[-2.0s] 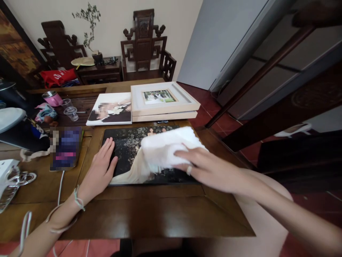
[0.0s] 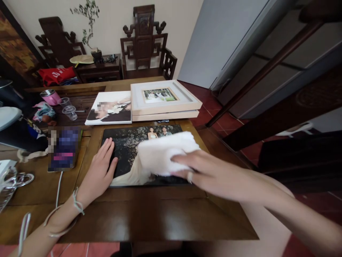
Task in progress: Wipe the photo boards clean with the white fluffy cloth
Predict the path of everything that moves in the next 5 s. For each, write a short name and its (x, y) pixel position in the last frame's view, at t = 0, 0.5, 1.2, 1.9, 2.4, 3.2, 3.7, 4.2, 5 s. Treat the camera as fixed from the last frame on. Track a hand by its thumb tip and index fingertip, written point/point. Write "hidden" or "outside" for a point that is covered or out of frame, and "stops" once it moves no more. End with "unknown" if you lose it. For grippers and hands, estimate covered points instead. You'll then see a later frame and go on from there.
white fluffy cloth: (167, 152) (168, 152) (152, 125) (154, 160) (153, 139) (142, 132) (146, 175) (128, 154) (115, 131)
left hand: (117, 159)/(117, 141) (117, 159)/(116, 142) (117, 159)/(117, 142) (117, 159)/(116, 143) (117, 159)/(116, 143) (116, 159)/(116, 142) (115, 160)/(117, 143) (96, 149)/(104, 134) (117, 160)/(119, 147)
right hand: (185, 171)/(167, 168) (170, 180)/(153, 178) (152, 138)/(142, 140) (170, 179)/(149, 177) (151, 160)/(135, 155) (134, 144)/(125, 140) (156, 204)/(135, 205) (122, 181)/(107, 175) (105, 135)/(104, 137)

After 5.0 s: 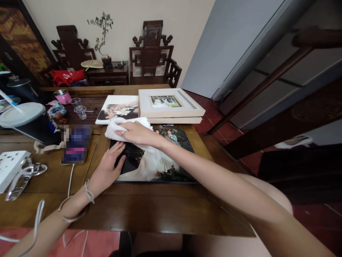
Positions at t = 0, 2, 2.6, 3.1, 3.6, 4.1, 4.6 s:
white fluffy cloth: (127, 129) (180, 153) (185, 155) (172, 143) (179, 165) (161, 134) (166, 173)
right hand: (118, 132)/(116, 134) (198, 171)/(180, 163) (194, 181)/(182, 180) (182, 158)/(168, 157) (184, 192)/(166, 190) (164, 146)/(152, 149) (174, 207)/(153, 203)

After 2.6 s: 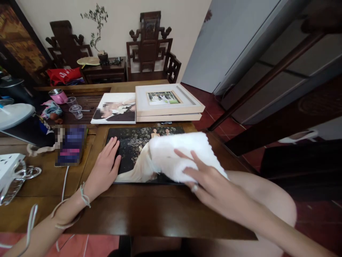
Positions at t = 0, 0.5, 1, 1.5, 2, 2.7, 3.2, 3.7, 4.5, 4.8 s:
white fluffy cloth: (182, 155) (168, 143) (176, 165) (156, 134) (162, 174) (147, 136) (158, 166) (133, 152) (123, 129) (143, 129)
right hand: (191, 183)/(179, 181) (179, 158)/(164, 157) (180, 194)/(162, 192) (159, 147)/(148, 150) (169, 211)/(148, 207) (142, 153)/(131, 147) (172, 188)/(154, 189) (129, 177)/(114, 173) (115, 134)/(110, 133) (139, 138)/(134, 141)

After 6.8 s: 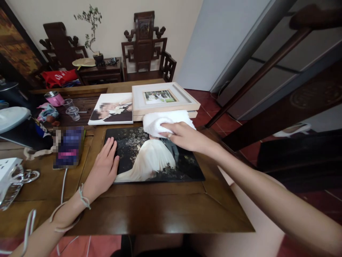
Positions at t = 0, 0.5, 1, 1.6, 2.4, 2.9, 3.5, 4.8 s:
white fluffy cloth: (167, 124) (184, 191) (152, 137) (146, 141) (150, 174) (130, 148) (145, 131) (173, 131)
left hand: (119, 157)/(118, 142) (119, 157)/(118, 142) (118, 157)/(119, 141) (119, 158)/(119, 142) (119, 158)/(120, 142) (99, 145)/(102, 133) (120, 159)/(121, 144) (121, 158)/(122, 145)
right hand: (168, 135)/(163, 139) (211, 230)/(185, 230) (149, 156)/(136, 151) (147, 154)/(135, 157) (165, 203)/(145, 208) (124, 173)/(112, 168) (141, 141)/(135, 145) (175, 139)/(170, 144)

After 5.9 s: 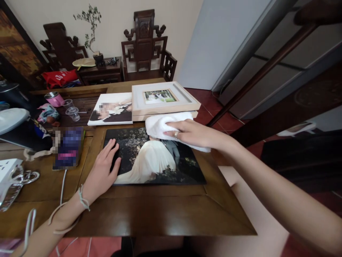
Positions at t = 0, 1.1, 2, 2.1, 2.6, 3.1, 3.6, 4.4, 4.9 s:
white fluffy cloth: (169, 127) (168, 130) (161, 131) (163, 143) (159, 141) (159, 170) (147, 132) (150, 141) (135, 179)
left hand: (120, 159)/(121, 146) (120, 159)/(121, 146) (120, 159)/(121, 145) (120, 159)/(121, 145) (120, 159)/(121, 146) (120, 158)/(121, 145) (120, 159)/(121, 145) (120, 158)/(121, 144) (100, 148)/(108, 136)
right hand: (171, 132)/(165, 135) (166, 143)/(156, 145) (156, 145)/(145, 143) (161, 163)/(146, 158) (159, 158)/(143, 155) (162, 207)/(141, 200) (141, 145)/(131, 143) (147, 158)/(135, 158) (138, 214)/(121, 208)

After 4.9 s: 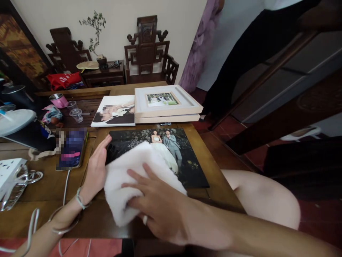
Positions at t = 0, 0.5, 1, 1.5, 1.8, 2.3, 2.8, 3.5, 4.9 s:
white fluffy cloth: (138, 181) (152, 133) (142, 129) (189, 164) (184, 149) (185, 151) (179, 143) (194, 193) (151, 134)
left hand: (104, 148)/(111, 137) (121, 159)/(123, 146) (122, 159)/(123, 146) (123, 158)/(123, 145) (125, 159)/(122, 144) (124, 159)/(124, 145) (125, 160)/(124, 145) (125, 159)/(125, 145) (121, 159)/(123, 144)
right hand: (141, 216)/(124, 209) (146, 143)/(139, 145) (137, 139)/(129, 139) (201, 191)/(186, 191) (194, 167)/(181, 170) (191, 175)/(176, 173) (193, 158)/(174, 155) (218, 234)/(189, 228) (143, 147)/(134, 142)

